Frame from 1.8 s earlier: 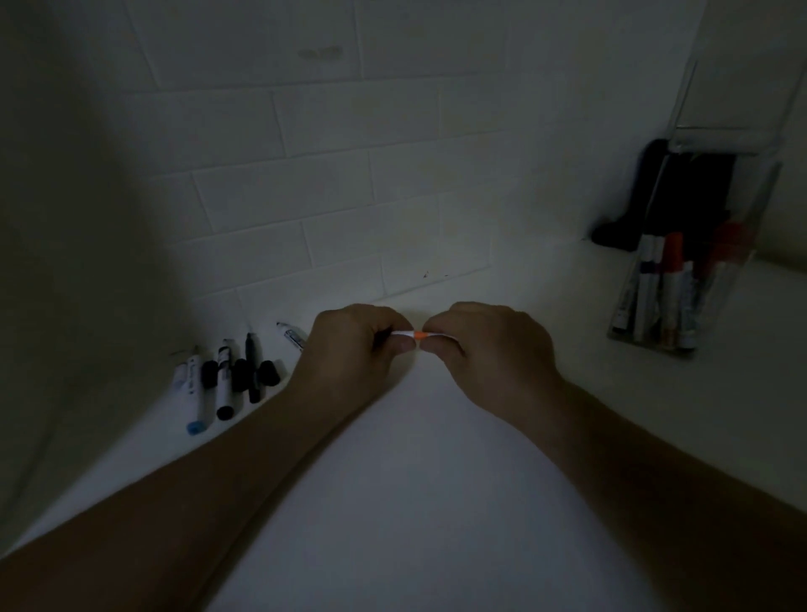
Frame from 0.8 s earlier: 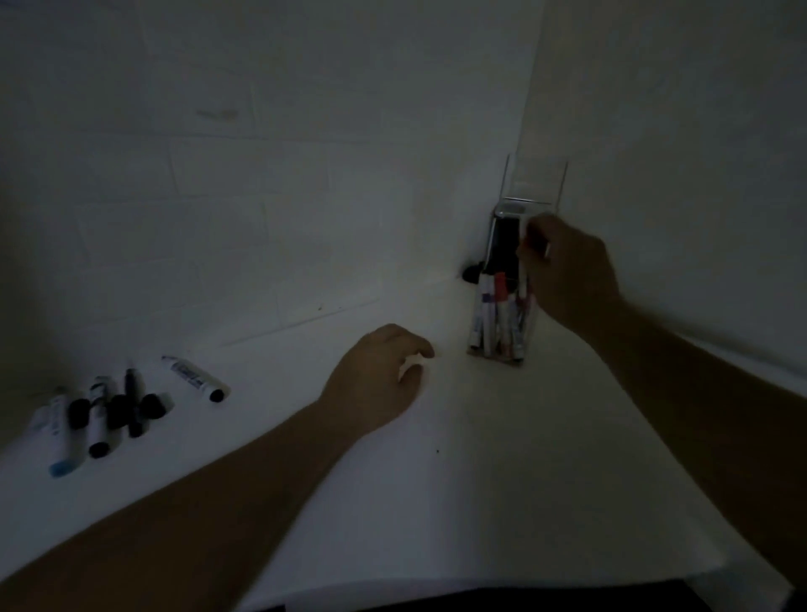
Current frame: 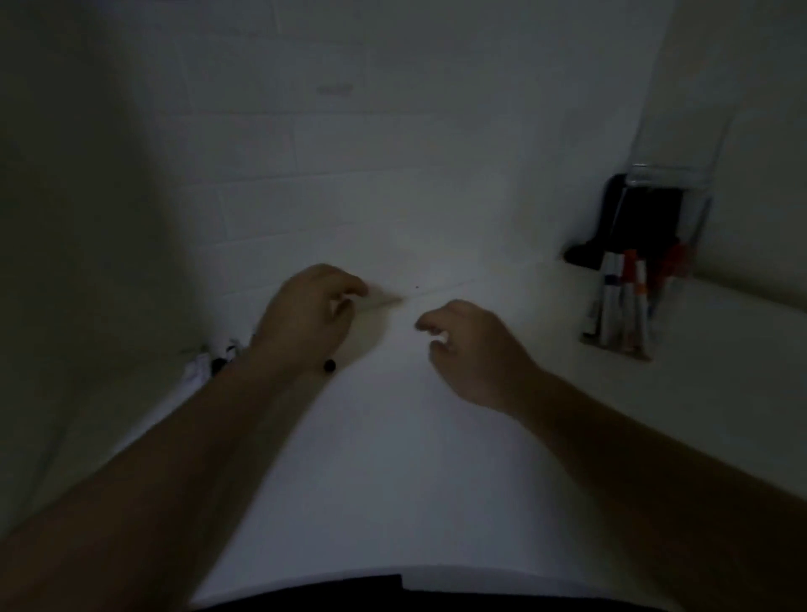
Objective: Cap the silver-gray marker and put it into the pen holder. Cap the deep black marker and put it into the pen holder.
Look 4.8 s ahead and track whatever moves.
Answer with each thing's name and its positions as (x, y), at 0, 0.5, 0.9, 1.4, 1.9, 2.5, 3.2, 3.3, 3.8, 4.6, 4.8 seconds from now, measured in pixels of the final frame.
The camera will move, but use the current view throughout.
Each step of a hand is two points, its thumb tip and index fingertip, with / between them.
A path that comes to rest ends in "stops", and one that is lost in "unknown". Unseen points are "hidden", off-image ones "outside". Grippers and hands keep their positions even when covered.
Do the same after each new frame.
silver-gray marker: (327, 363) (338, 340) (432, 318) (430, 322) (423, 332) (424, 343) (638, 198) (708, 168) (681, 305) hidden hidden
wide black marker cap: (277, 370) (277, 370) (303, 334) (372, 327) (385, 337) (393, 345) (595, 172) (665, 138) (654, 264) hidden hidden
left hand: (343, 303)/(363, 292) (271, 338)/(292, 331) (311, 343)/(316, 338) (374, 339)/(379, 328) (390, 343)/(394, 324) (384, 349)/(388, 350) (502, 377)/(481, 382) (557, 380)/(536, 387) (594, 377)/(576, 389) (234, 318)/(251, 310) (229, 326)/(251, 314)
right hand: (439, 344)/(419, 328) (359, 339)/(363, 336) (432, 319)/(444, 321) (414, 323)/(414, 322) (409, 337)/(410, 328) (408, 343)/(411, 352) (597, 199)/(598, 192) (670, 169)/(670, 161) (652, 269)/(641, 252) (269, 386)/(253, 358) (258, 384)/(261, 371)

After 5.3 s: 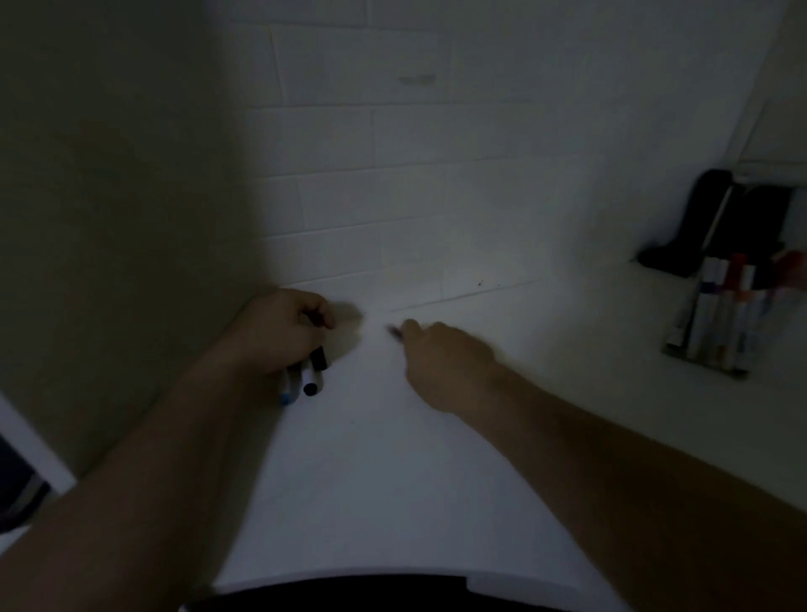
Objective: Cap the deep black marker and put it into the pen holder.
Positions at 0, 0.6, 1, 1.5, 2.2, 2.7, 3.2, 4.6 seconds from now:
slim deep black marker: (400, 334) (505, 323) (515, 310) (517, 334) (509, 342) (512, 344) (519, 328) (746, 323)
slim black marker cap: (319, 357) (345, 339) (435, 284) (470, 328) (476, 337) (477, 339) (498, 316) hidden
left hand: (314, 332)/(332, 329) (355, 347)/(364, 342) (440, 288)/(451, 286) (471, 339)/(479, 331) (487, 343)/(492, 333) (480, 344)/(495, 335) (503, 322)/(492, 308) (545, 364)/(552, 340)
right hand: (414, 344)/(410, 328) (520, 337)/(504, 318) (526, 317)/(518, 317) (508, 333)/(522, 339) (503, 343)/(508, 343) (508, 345)/(504, 345) (513, 332)/(512, 329) (603, 335)/(585, 299)

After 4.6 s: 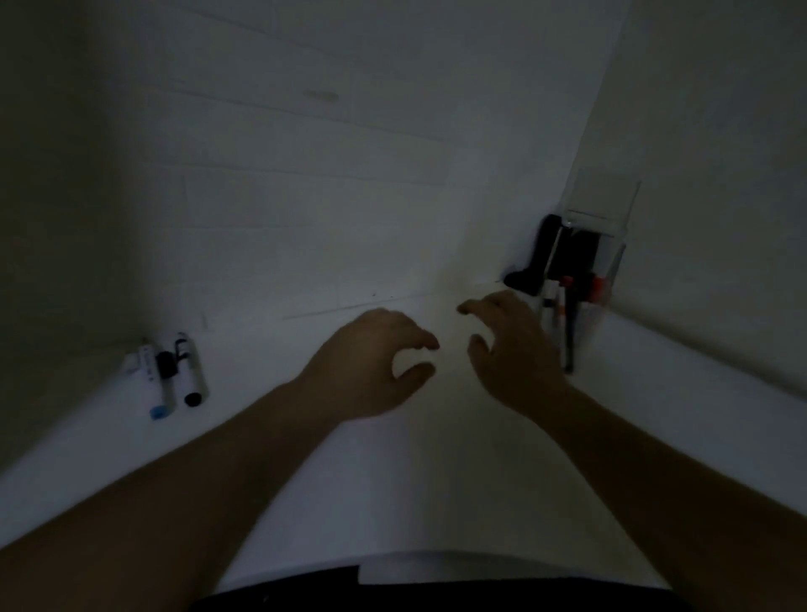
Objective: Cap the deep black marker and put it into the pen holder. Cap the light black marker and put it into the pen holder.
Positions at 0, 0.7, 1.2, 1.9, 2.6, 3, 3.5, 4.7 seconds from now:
black-and-white marker: (187, 372) (246, 345) (344, 329) (399, 336) (386, 354) (382, 356) (379, 361) (595, 257)
black marker cap: (166, 365) (166, 365) (182, 344) (321, 341) (329, 349) (335, 350) (349, 356) hidden
left hand: (431, 363)/(437, 342) (160, 308)/(175, 298) (186, 370)/(211, 352) (330, 347)/(336, 330) (338, 358)/(349, 338) (341, 360)/(354, 340) (340, 365)/(359, 353) (470, 392)/(501, 382)
right hand: (477, 338)/(464, 308) (231, 361)/(245, 343) (343, 340)/(347, 339) (394, 336)/(396, 335) (383, 355)/(390, 357) (380, 357)/(387, 359) (377, 362)/(381, 369) (583, 265)/(595, 219)

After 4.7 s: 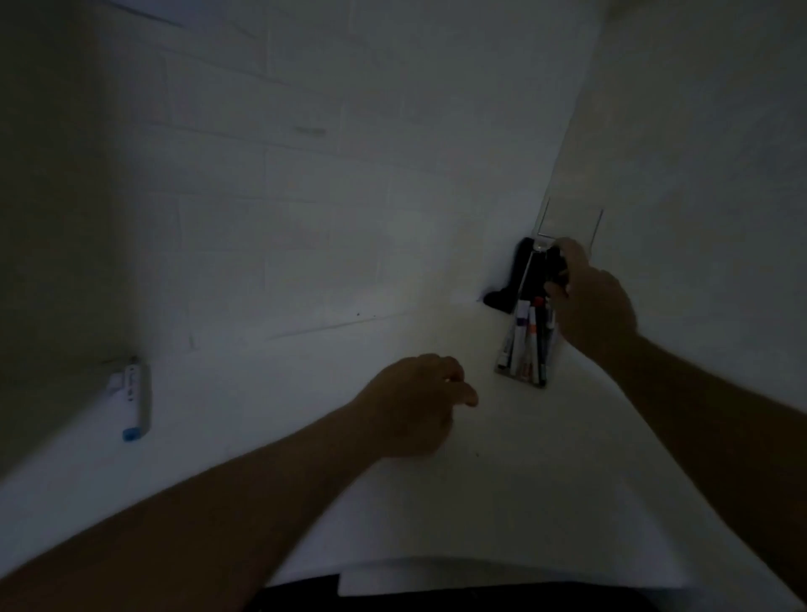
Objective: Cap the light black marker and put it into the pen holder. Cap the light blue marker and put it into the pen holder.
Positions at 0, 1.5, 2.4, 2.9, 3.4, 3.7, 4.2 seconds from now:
white marker with light blue end: (132, 400) (278, 357) (444, 336) (433, 359) (422, 366) stops
white marker cap: (116, 381) hidden (391, 355) (375, 359) (391, 363) (400, 361) (408, 362)
left hand: (445, 406)/(475, 397) (121, 377)/(125, 358) (404, 356)/(386, 355) (380, 358)/(373, 358) (393, 368)/(393, 366) (393, 369)/(402, 364) (405, 365)/(405, 363)
right hand: (548, 287)/(557, 245) (274, 374)/(284, 362) (457, 347)/(449, 339) (431, 353)/(433, 369) (420, 362)/(420, 369) (421, 360)/(416, 365) (424, 358)/(416, 364)

